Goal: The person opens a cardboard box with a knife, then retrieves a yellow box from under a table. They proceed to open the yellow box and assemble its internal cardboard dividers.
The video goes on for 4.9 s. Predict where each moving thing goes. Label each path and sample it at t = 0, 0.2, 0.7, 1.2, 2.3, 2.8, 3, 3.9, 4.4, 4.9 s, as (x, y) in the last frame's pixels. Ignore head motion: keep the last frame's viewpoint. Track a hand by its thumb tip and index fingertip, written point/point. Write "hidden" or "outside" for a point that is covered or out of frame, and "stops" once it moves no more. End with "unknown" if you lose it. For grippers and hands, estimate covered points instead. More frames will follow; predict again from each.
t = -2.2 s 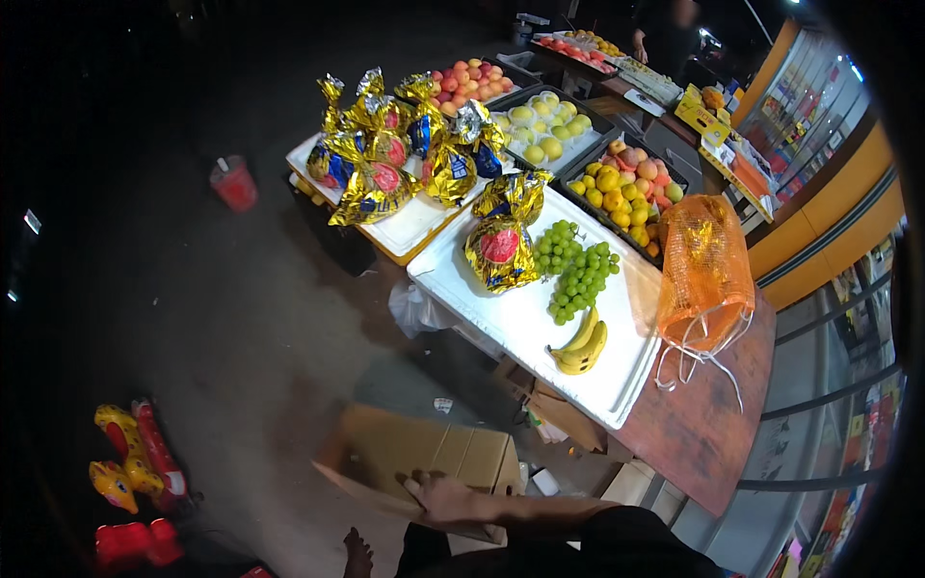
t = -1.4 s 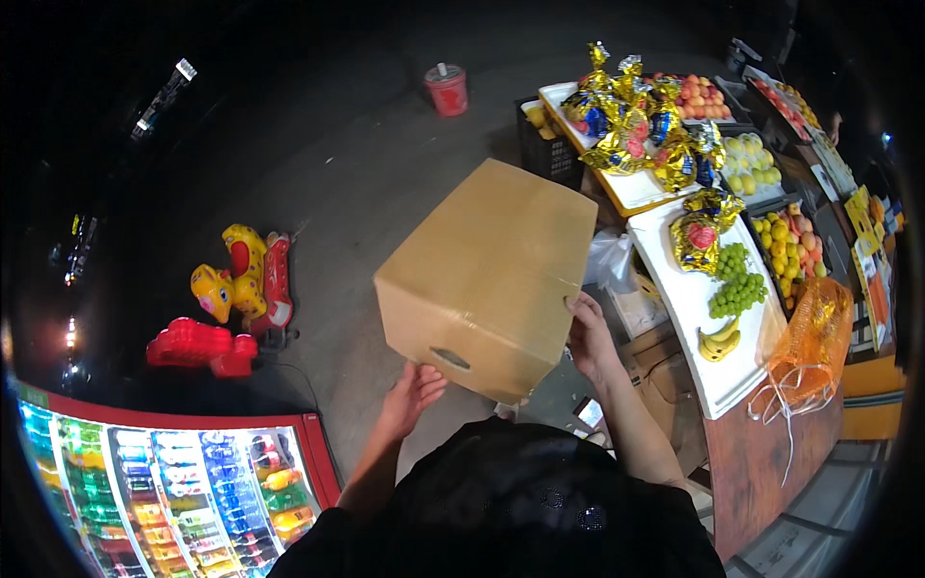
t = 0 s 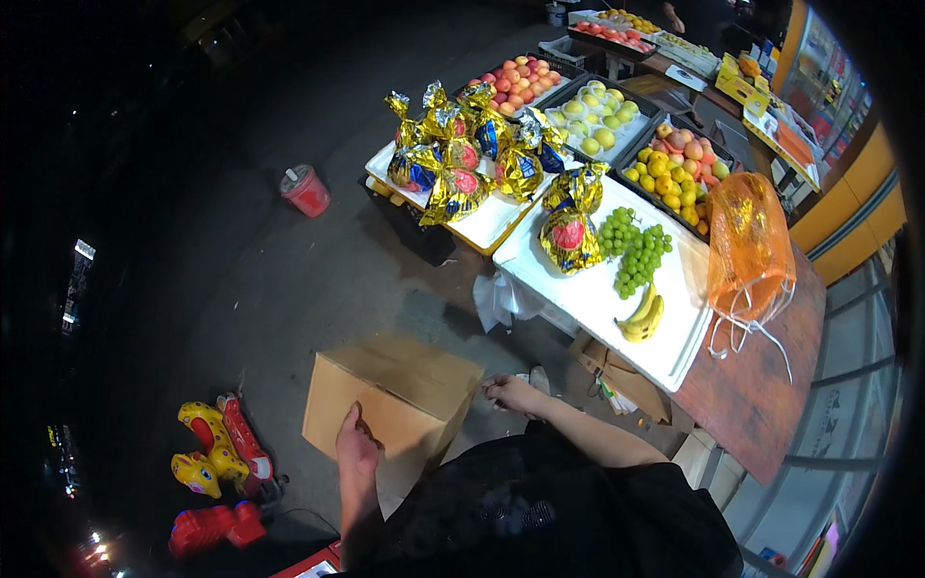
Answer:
brown cardboard box: (390, 409) (395, 396) (404, 353) (380, 341) (343, 323) (318, 318) (325, 313) (324, 296) (375, 347) (451, 404)
small knife: hidden hidden hidden hidden hidden hidden hidden (352, 243) (423, 334) (523, 497)
left hand: (355, 405)/(363, 399) (366, 397)/(368, 393) (387, 365)/(388, 366) (379, 340)/(382, 338) (338, 328)/(340, 331) (329, 323)/(339, 330) (332, 318)/(343, 324) (327, 286)/(332, 295) (386, 338)/(386, 346) (423, 389)/(423, 403)
right hand: (484, 391)/(482, 391) (522, 341)/(521, 339) (516, 295)/(516, 286) (510, 277)/(512, 266) (422, 84)/(423, 83) (432, 133)/(438, 135) (438, 131)/(443, 132) (364, 249)/(358, 234) (435, 357)/(431, 325) (546, 527)/(538, 494)

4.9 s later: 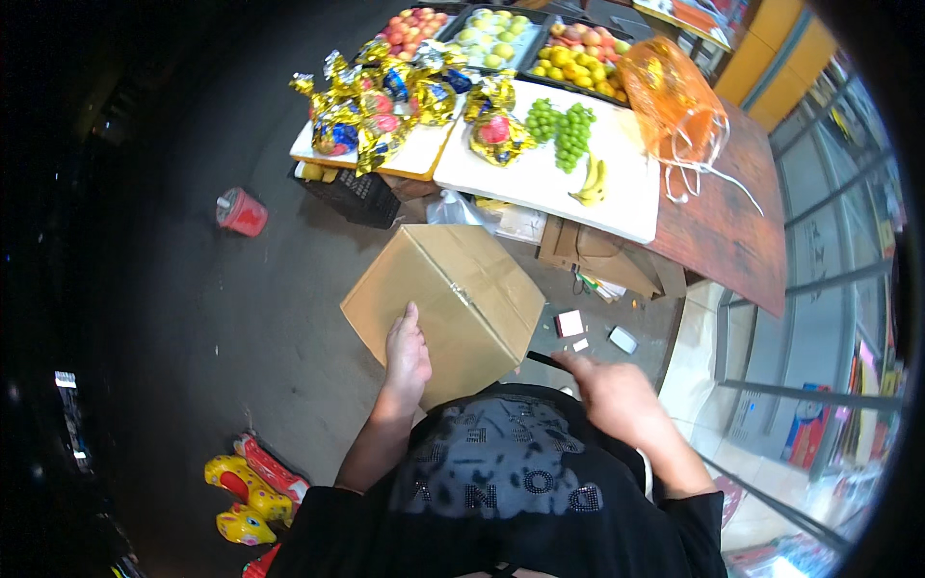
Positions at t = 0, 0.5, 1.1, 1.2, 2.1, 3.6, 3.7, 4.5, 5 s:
brown cardboard box: (442, 308) (516, 327) (545, 312) (543, 312) (544, 317) (577, 328) (572, 330) (499, 323) (504, 315)
small knife: (549, 361) (709, 335) (726, 340) (718, 339) (729, 368) (677, 370) (680, 372) (692, 259) (693, 225)
left hand: (410, 303)/(414, 318) (387, 320)/(403, 316) (407, 294)/(424, 296) (407, 291)/(424, 292) (426, 266)/(442, 275) (482, 224)/(492, 247) (471, 227)/(484, 249) (374, 298)/(393, 304) (366, 299)/(392, 304)
right hand: (586, 385)/(562, 352) (696, 343)/(691, 324) (709, 344)/(707, 329) (702, 343)/(698, 328) (719, 382)/(719, 363) (680, 380)/(664, 360) (685, 386)/(670, 366) (684, 271)/(688, 257) (581, 301)/(579, 283)

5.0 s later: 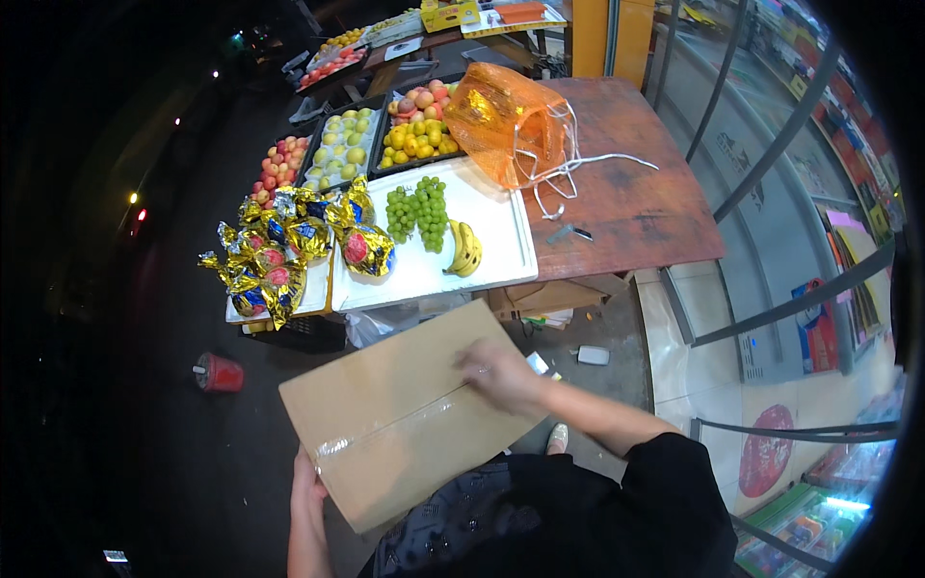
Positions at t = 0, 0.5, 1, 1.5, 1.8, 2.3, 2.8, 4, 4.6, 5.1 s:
brown cardboard box: (412, 412) (460, 394) (467, 379) (472, 376) (485, 368) (526, 350) (592, 377) (745, 437) (693, 466) (774, 428)
left hand: (306, 434)/(330, 430) (333, 366)/(359, 370) (342, 346)/(371, 351) (338, 350)/(366, 356) (351, 331)/(379, 337) (378, 286)/(376, 270) (569, 383)/(557, 350) (667, 469)/(694, 461) (685, 479)/(697, 478) (837, 403)/(842, 405)
right hand: (468, 376)/(462, 360) (500, 437)/(515, 435) (526, 424)/(541, 397) (552, 407)/(552, 390) (587, 419)/(583, 404) (637, 439)/(643, 430) (657, 464)/(661, 460) (802, 438)/(803, 435) (706, 471)/(706, 466) (773, 445)/(788, 447)

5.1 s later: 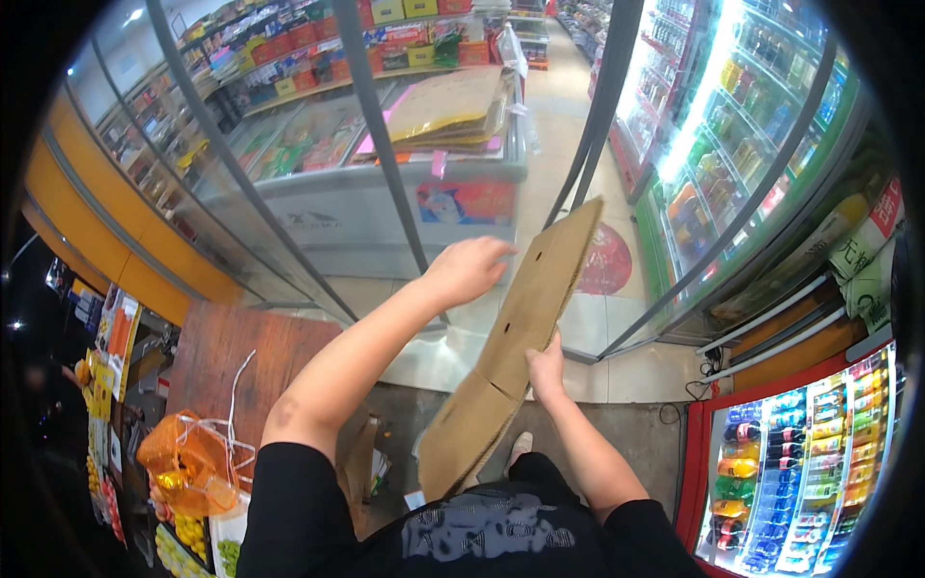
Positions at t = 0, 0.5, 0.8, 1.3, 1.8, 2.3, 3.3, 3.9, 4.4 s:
brown cardboard box: (513, 347) (619, 237) (624, 129) (469, 65) (453, 110) (447, 99) (447, 99) (447, 99) hidden
clear plastic door curtain panel: (484, 166) (453, 110) (375, 123) (239, 160) (216, 183) (350, 147) (499, 236) (499, 236) hidden
left hand: (504, 269)/(514, 252) (550, 136)/(554, 117) (463, 139)/(460, 116) (376, 142)/(377, 122) (363, 144)/(366, 126) (413, 134)/(417, 122) (461, 441)/(456, 436) outside outside
right hand: (534, 349)/(551, 318) (629, 268)/(637, 236) (643, 175)/(652, 146) (508, 36)/(515, 23) (498, 90)/(512, 83) (521, 82)/(530, 82) (528, 345)/(528, 347) (339, 503)/(334, 498) (288, 481)/(279, 478)

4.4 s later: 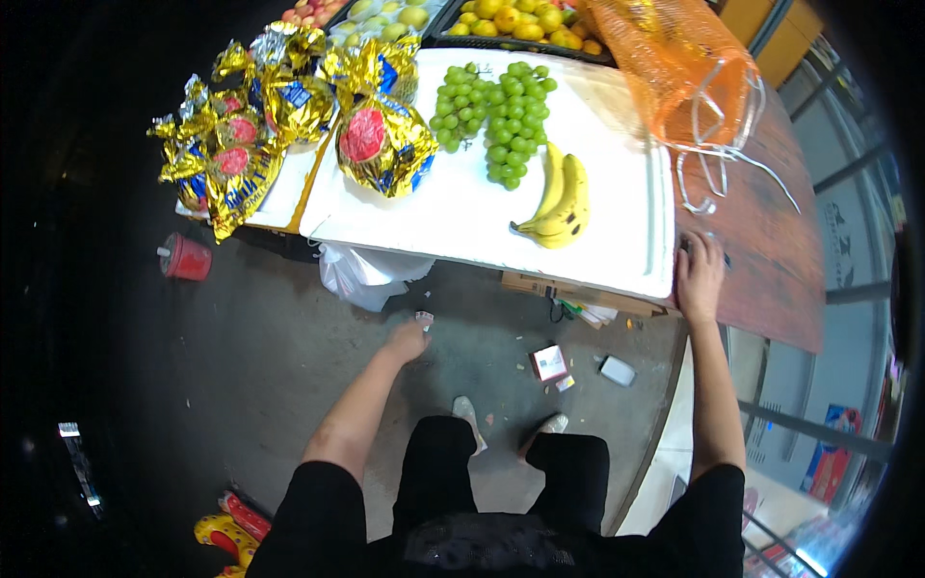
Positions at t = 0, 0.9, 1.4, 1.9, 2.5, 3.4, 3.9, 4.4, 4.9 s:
yellow fruit box: hidden (452, 207) (440, 205) (462, 243) (456, 266) (459, 245) (451, 239) (464, 266) (498, 333)
white paper sheet: hidden hidden hidden (430, 229) (446, 242) (598, 259) stops
left hand: (429, 337)/(429, 322) (451, 231)/(443, 209) (445, 217)/(440, 196) (456, 241)/(448, 240) (422, 238)/(427, 236) (502, 282)/(498, 266) (463, 290)/(457, 276) (462, 283)/(462, 273) (492, 327)/(491, 319)
right hand: (688, 254)/(691, 237) (706, 250)/(726, 224) (712, 256)/(737, 226) (717, 262)/(742, 235) (713, 259)/(731, 234) unknown

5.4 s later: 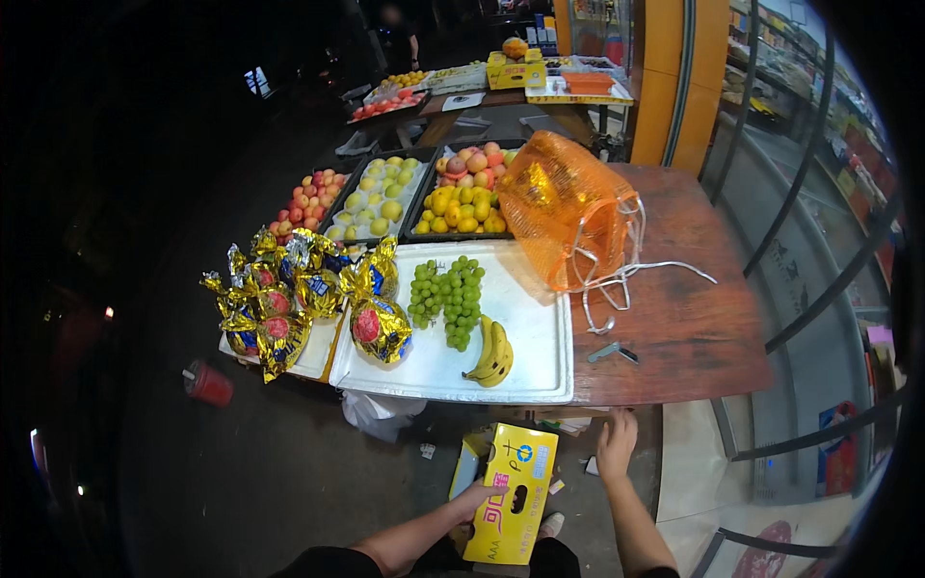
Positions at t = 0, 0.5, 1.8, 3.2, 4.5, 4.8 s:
yellow fruit box: (506, 491) (629, 535) (793, 327) (787, 318) (773, 335) (758, 350)
left hand: (507, 488)/(512, 486) (653, 522)/(667, 527) (789, 252)/(813, 278) (759, 232)/(785, 240) (786, 400)/(768, 405) (776, 402)/(752, 411)
right hand: (605, 431)/(613, 416) (676, 566)/(662, 557) (838, 337)/(835, 317) (806, 320)/(814, 273) (848, 317)/(843, 273) (835, 328)/(831, 298)

